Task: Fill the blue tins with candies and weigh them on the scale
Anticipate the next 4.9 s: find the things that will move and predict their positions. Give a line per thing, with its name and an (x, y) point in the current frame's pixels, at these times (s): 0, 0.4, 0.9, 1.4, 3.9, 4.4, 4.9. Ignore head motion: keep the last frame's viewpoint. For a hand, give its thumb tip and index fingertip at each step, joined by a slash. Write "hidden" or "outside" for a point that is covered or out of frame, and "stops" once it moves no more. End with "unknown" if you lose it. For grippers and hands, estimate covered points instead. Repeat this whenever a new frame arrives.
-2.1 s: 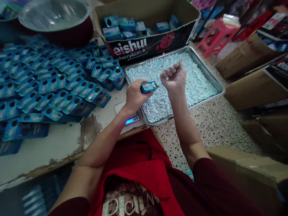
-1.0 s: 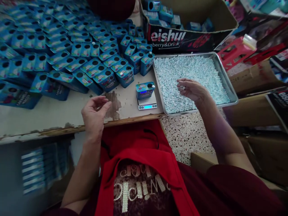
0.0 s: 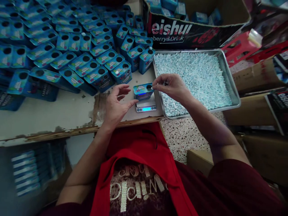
blue candy tin: (122, 72) (122, 72) (122, 72) (122, 72) (146, 89) (146, 93) (146, 93)
left hand: (138, 100)/(128, 87) (130, 100)/(122, 89) (123, 101)/(116, 92) (122, 98)/(115, 92) unknown
right hand: (152, 87)/(153, 87) (148, 84)/(146, 88) (150, 83)/(145, 86) (175, 99)/(172, 93) (152, 90)/(151, 91) (174, 95)/(175, 84) (175, 83)/(178, 82)

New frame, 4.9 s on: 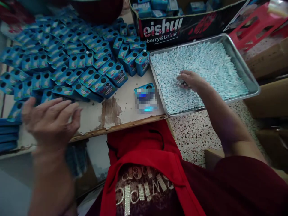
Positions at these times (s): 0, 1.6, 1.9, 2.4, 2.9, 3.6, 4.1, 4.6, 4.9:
blue candy tin: (145, 94) (145, 94) (145, 92) (145, 93) outside outside hidden hidden hidden
blue candy tin: (117, 74) (117, 74) (117, 74) (117, 74) (117, 74) (109, 87) (145, 91) stops
left hand: (84, 114)/(80, 109) (136, 101)/(129, 90) (139, 91)/(138, 91) (139, 97)/(142, 88) outside (1, 113)/outside unknown
right hand: (175, 79)/(178, 78) (138, 87)/(148, 85) (152, 59)/(155, 72) (171, 72)/(176, 78) (163, 74)/(166, 77) (114, 85)/(112, 84) (150, 90)/(150, 91) (175, 85)/(175, 79) (162, 85)/(167, 84)

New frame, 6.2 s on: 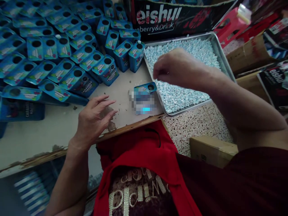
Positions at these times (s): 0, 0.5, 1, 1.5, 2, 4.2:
left hand: (115, 109)/(115, 102) (120, 112)/(122, 105) (119, 112)/(122, 106) (116, 113)/(117, 106) (141, 96)/(137, 80) (70, 127)/(55, 118)
right hand: (160, 77)/(154, 81) (171, 91)/(168, 89) (164, 87)/(169, 86) (149, 86)/(151, 83) (156, 63)/(161, 64) (172, 85)/(173, 75)

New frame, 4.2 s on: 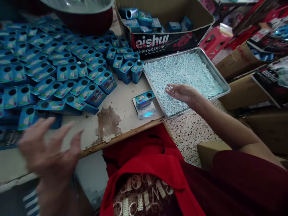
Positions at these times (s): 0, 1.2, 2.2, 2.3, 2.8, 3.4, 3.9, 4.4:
left hand: (84, 131)/(74, 123) (119, 117)/(119, 108) (141, 96)/(140, 96) (141, 96)/(140, 97) (136, 91)/(135, 90) (111, 108)/(108, 106) (120, 105)/(120, 104) (140, 104)/(134, 90)
right hand: (169, 90)/(168, 83) (153, 95)/(144, 98) (170, 90)/(172, 88) (172, 90)/(174, 88) (157, 95)/(159, 92) (151, 92)/(148, 93) (167, 96)/(166, 97) (153, 95)/(153, 91)

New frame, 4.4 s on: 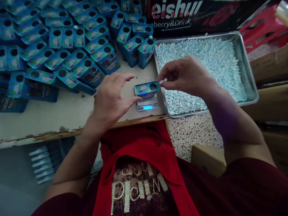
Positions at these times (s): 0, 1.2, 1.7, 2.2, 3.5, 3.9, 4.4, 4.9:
blue candy tin: (147, 90) outside outside hidden hidden hidden hidden hidden
blue candy tin: (106, 59) (113, 61) (147, 88) stops
left hand: (141, 95)/(137, 77) outside outside (80, 110)/(78, 97) (125, 102)/(118, 83) (124, 99)/(118, 80) (139, 88)/(135, 85) (147, 84)/(143, 83)
right hand: (158, 88)/(159, 82) (119, 63)/(122, 64) (152, 93)/(153, 94) (181, 101)/(176, 88) (155, 85)/(148, 85) (147, 87)/(149, 83) (189, 82)/(189, 75) (181, 87)/(180, 83)

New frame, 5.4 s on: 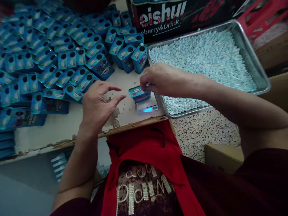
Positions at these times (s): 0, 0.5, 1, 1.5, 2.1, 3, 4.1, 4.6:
left hand: (125, 93)/(121, 90) (120, 93)/(116, 92) (136, 89)/(136, 89) (140, 82)/(137, 83) (126, 89)/(123, 89) (126, 86)/(126, 83) (127, 87)/(129, 82) (128, 87)/(128, 86)
right hand: (150, 88)/(146, 92) (150, 83)/(154, 79) (169, 92)/(173, 89) (154, 87)/(153, 87) (155, 73)/(149, 76) (173, 86)/(175, 82) (145, 90)/(142, 84) (167, 77)/(171, 75)

